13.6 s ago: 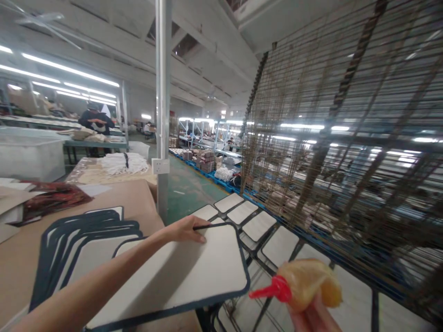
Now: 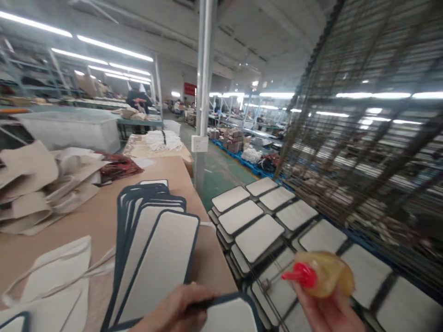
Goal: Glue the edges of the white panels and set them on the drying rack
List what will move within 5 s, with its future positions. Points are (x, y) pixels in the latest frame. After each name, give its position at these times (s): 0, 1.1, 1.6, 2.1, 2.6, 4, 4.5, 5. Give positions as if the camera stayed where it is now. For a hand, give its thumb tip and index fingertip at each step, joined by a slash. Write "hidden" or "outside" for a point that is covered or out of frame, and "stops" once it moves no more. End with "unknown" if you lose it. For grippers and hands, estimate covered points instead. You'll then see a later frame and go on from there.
white panel with dark border: (215, 319) (264, 307) (255, 302) (247, 291) (238, 294) (230, 296) (224, 286) (231, 291)
left hand: (201, 309)/(215, 298) outside (322, 325)/(322, 321) (320, 292)/(295, 285) (293, 271)/(279, 271) (287, 254)/(266, 253) (277, 242)/(258, 243) (264, 228)/(246, 232)

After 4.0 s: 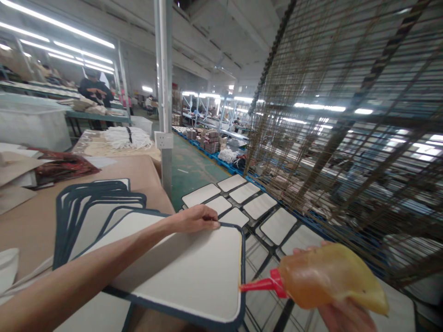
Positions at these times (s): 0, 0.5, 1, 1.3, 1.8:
glue squeeze bottle with red nozzle: (325, 278) (327, 279) (320, 265) (313, 248) (297, 244)
white panel with dark border: (170, 266) (167, 260) (175, 265) (188, 260) (184, 261)
left hand: (223, 226)/(209, 229) (217, 218)/(204, 223) (210, 209)/(197, 216) (204, 213)/(195, 221) (197, 213)/(192, 221)
right hand: (327, 280)/(327, 248) (319, 287)/(324, 258) (319, 272)/(333, 248) (311, 254)/(326, 244) (295, 250)/(306, 243)

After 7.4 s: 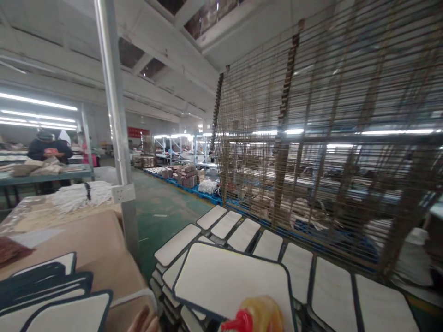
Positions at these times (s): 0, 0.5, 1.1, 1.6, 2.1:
glue squeeze bottle with red nozzle: hidden hidden (305, 288) (290, 277) (297, 291)
white panel with dark border: hidden (211, 308) (163, 316) (148, 318) (151, 314)

